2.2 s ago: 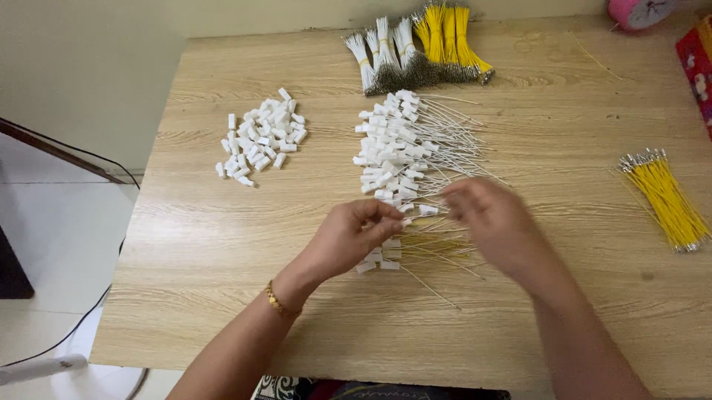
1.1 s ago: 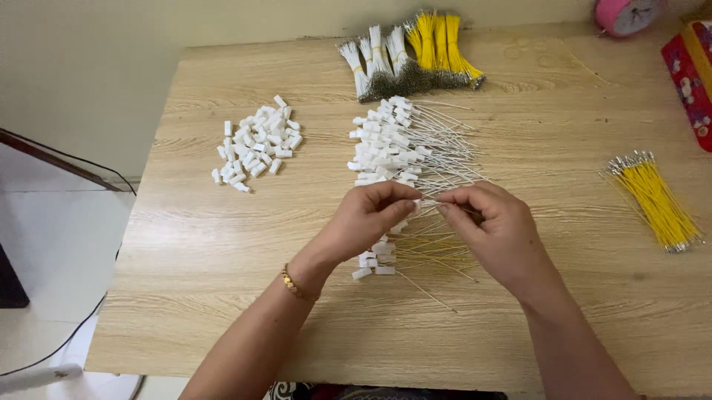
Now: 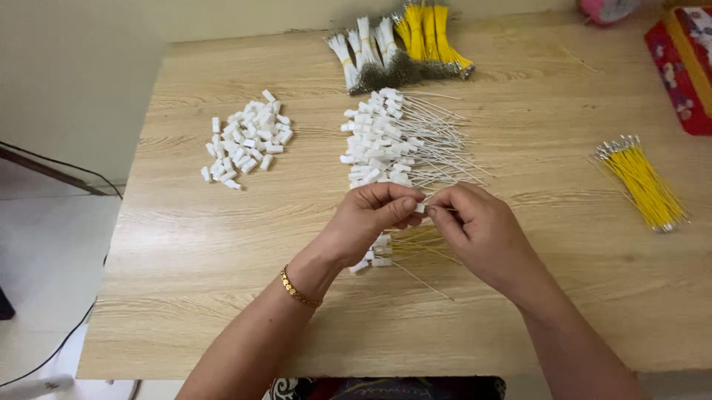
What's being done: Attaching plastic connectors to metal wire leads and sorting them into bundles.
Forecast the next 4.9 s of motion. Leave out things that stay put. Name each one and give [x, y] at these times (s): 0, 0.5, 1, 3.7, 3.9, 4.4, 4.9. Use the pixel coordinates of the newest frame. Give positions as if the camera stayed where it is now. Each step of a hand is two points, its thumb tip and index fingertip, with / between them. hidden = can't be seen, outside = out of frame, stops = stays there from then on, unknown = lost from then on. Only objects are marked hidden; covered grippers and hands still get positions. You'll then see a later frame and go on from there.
bundle of yellow and white leads with connectors: [396, 247] [396, 247] [404, 250] [222, 253] [218, 250] [314, 0] [314, 0]
small bunch of yellow wires: hidden hidden hidden hidden hidden [659, 188] [667, 173]
white connector with wire lead: [421, 208] [397, 214] hidden hidden hidden hidden hidden
left hand: [408, 202]/[417, 199] [389, 209]/[395, 207] [404, 277]/[405, 229] [204, 293]/[197, 277] [193, 300]/[194, 266] [325, 176]/[328, 158] [387, 106]/[390, 103]
right hand: [434, 211]/[436, 208] [475, 217]/[475, 200] [418, 247]/[416, 215] [500, 270]/[502, 262] [570, 230]/[574, 221] [656, 180]/[668, 185] [675, 175]/[682, 180]

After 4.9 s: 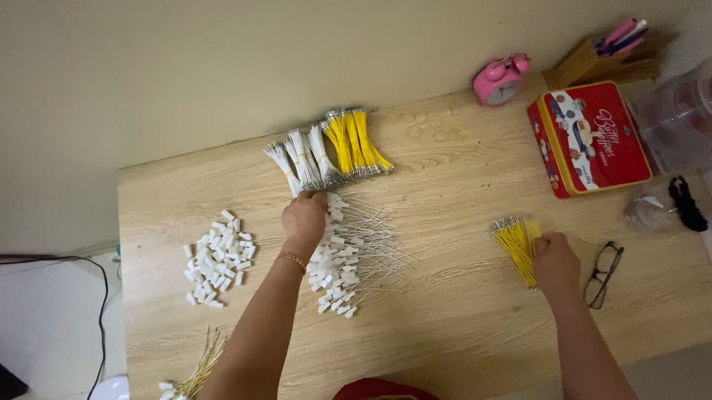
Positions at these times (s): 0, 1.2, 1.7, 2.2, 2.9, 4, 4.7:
small bunch of yellow wires: [534, 236] [540, 223] [535, 218] [550, 218] [517, 231] [472, 237] [482, 245]
white connector with wire lead: hidden [312, 206] [341, 239] [363, 246] [457, 233] [451, 247] [346, 335]
left hand: [320, 204]/[323, 199] [315, 212]/[312, 203] [343, 244]/[346, 233] [356, 244]/[363, 240] [444, 231]/[456, 224] [432, 241]/[443, 236] [351, 337]/[351, 330]
right hand: [537, 240]/[544, 240] [529, 228]/[534, 233] [525, 219]/[517, 222] [537, 217]/[549, 210] [496, 241]/[493, 236] [465, 252]/[475, 253] [476, 257]/[477, 260]

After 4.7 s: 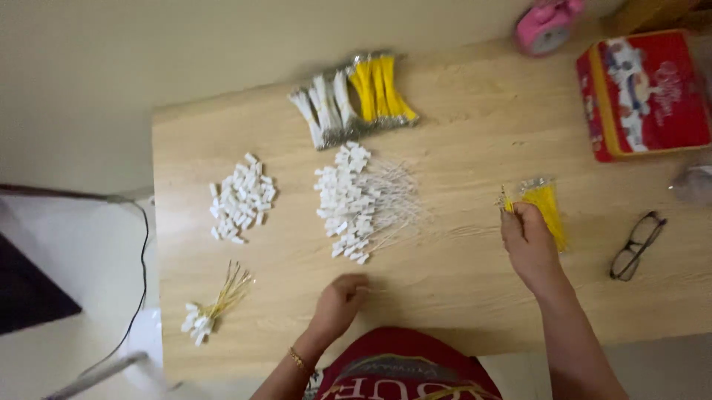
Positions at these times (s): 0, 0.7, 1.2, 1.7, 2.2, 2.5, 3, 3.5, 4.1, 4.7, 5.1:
small bunch of yellow wires: [508, 206] [460, 228] [439, 229] [432, 232] [421, 247] [414, 245] [401, 250] [471, 211] [463, 238] [443, 251] [412, 275]
white connector with wire lead: hidden hidden hidden [390, 229] [389, 244] [388, 246] [388, 250] [356, 290] hidden hidden hidden
white connector with wire lead: hidden hidden hidden hidden hidden hidden hidden [415, 234] [415, 234] [383, 255] [359, 296]
left hand: [366, 290]/[366, 285] [346, 235]/[339, 227] [365, 237]/[365, 230] [382, 229]/[392, 225] [369, 238]/[386, 238] [371, 242]/[385, 240] [371, 246]/[380, 249] [357, 267]/[359, 266] [412, 243]/[420, 233] [396, 258]/[394, 246] [382, 282]/[383, 270]
right hand: [500, 217]/[502, 221] [447, 234]/[447, 239] [427, 237]/[427, 237] [420, 242]/[423, 232] [409, 257]/[415, 248] [403, 257]/[408, 248] [392, 259]/[398, 252] [454, 220]/[448, 218] [452, 249]/[449, 245] [427, 263]/[429, 255] [402, 284]/[404, 271]

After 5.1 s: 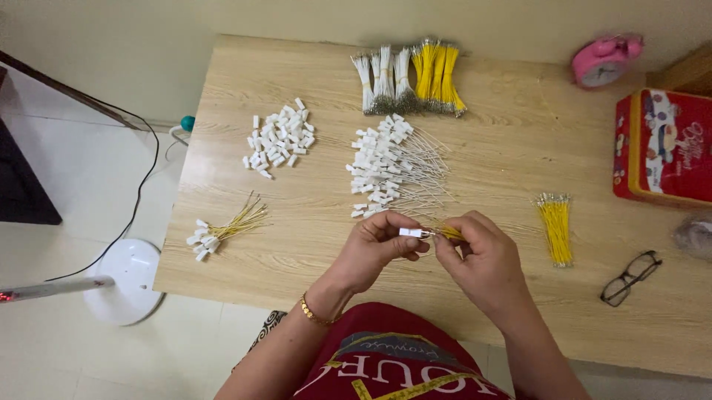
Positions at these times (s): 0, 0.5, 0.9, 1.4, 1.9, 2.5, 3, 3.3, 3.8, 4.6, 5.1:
small bunch of yellow wires: [449, 233] [430, 246] [417, 246] [452, 223] [421, 224] [419, 221] [424, 228] [434, 234] [428, 233] [445, 225] [427, 236]
white connector with wire lead: [411, 232] [394, 243] [391, 248] [359, 256] hidden hidden hidden hidden hidden hidden hidden
white connector with wire lead: hidden hidden hidden hidden hidden [400, 229] [403, 235] [395, 232] [396, 235] [365, 271] hidden
left hand: [413, 240]/[416, 230] [402, 247]/[404, 237] [399, 252]/[403, 245] [363, 263]/[365, 252] [370, 211]/[370, 207] [397, 232]/[400, 225] [399, 235]/[405, 230] [387, 232]/[392, 221] [388, 235]/[393, 225] [366, 258]/[366, 251] [376, 235]/[374, 230]
right hand: [438, 241]/[442, 229] [420, 251]/[421, 240] [412, 252]/[415, 246] [445, 230]/[443, 232] [418, 231]/[417, 233] [414, 234]/[413, 233] [416, 237]/[414, 237] [419, 240]/[421, 241] [414, 242]/[418, 241] [439, 231]/[437, 231] [416, 241]/[418, 246]

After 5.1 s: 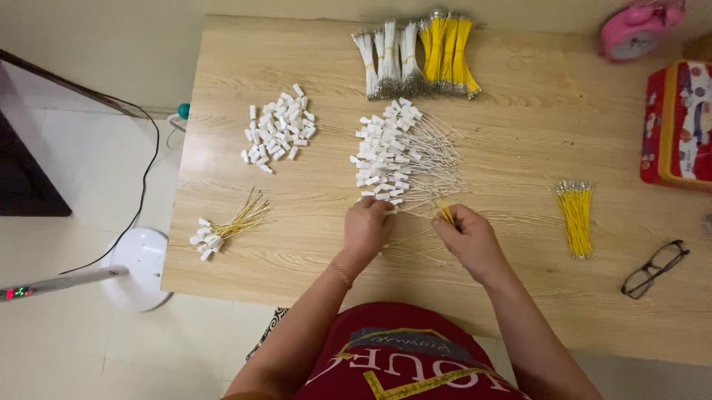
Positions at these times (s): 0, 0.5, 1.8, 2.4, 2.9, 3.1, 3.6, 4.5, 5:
small bunch of yellow wires: [447, 214] [438, 216] [447, 219] [435, 222] [438, 216] [453, 207] [457, 210] [453, 216] [449, 219]
white connector with wire lead: [392, 211] [416, 215] [411, 218] [413, 224] [382, 245] hidden hidden hidden hidden
white connector with wire lead: hidden hidden hidden hidden hidden hidden [399, 202] [422, 218] [417, 217]
left hand: [391, 213]/[390, 207] [413, 218]/[415, 212] [397, 211]/[407, 209] [400, 219]/[406, 213] [380, 239]/[383, 235] [388, 224]/[384, 218] [402, 205]/[399, 197] [416, 210]/[421, 218] [408, 213]/[416, 211]
right hand: [436, 220]/[437, 225] [427, 224]/[429, 226] [433, 224]/[435, 222] [425, 226]/[432, 226] [434, 224]/[434, 225] [447, 215]/[444, 211] [442, 216]/[441, 213] [436, 219]/[434, 215] [435, 224]/[439, 221]

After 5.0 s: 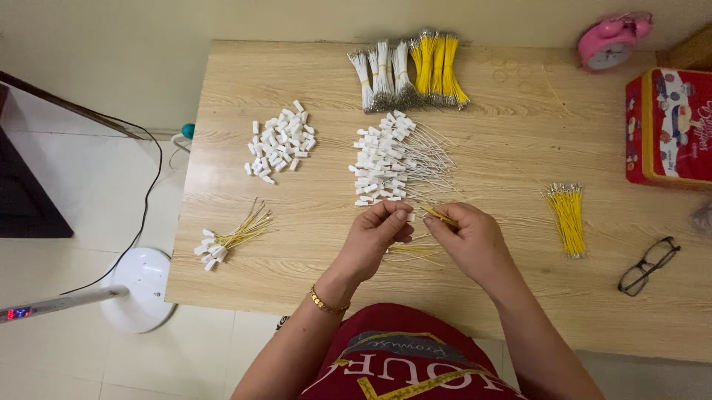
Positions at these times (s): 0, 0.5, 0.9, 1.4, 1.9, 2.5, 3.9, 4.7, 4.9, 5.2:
small bunch of yellow wires: [441, 217] [434, 218] [421, 223] [454, 207] [447, 204] [448, 210] [425, 220] [450, 209] [443, 212] [453, 210]
white connector with wire lead: hidden hidden hidden hidden hidden [394, 200] [410, 225] hidden hidden hidden
left hand: [401, 213]/[410, 211] [403, 222]/[410, 220] [402, 228]/[407, 226] [384, 232]/[382, 230] [374, 195]/[367, 192] [390, 204]/[392, 196] [399, 223]/[406, 218] [393, 217]/[393, 213] [395, 188]/[395, 177] [395, 185]/[394, 180]
right hand: [427, 221]/[432, 219] [425, 225]/[433, 227] [416, 230]/[424, 231] [449, 214]/[447, 211] [437, 209]/[433, 211] [434, 215]/[433, 212] [422, 228]/[425, 226] [446, 214]/[445, 215] [440, 218]/[438, 213] [440, 217]/[437, 212]

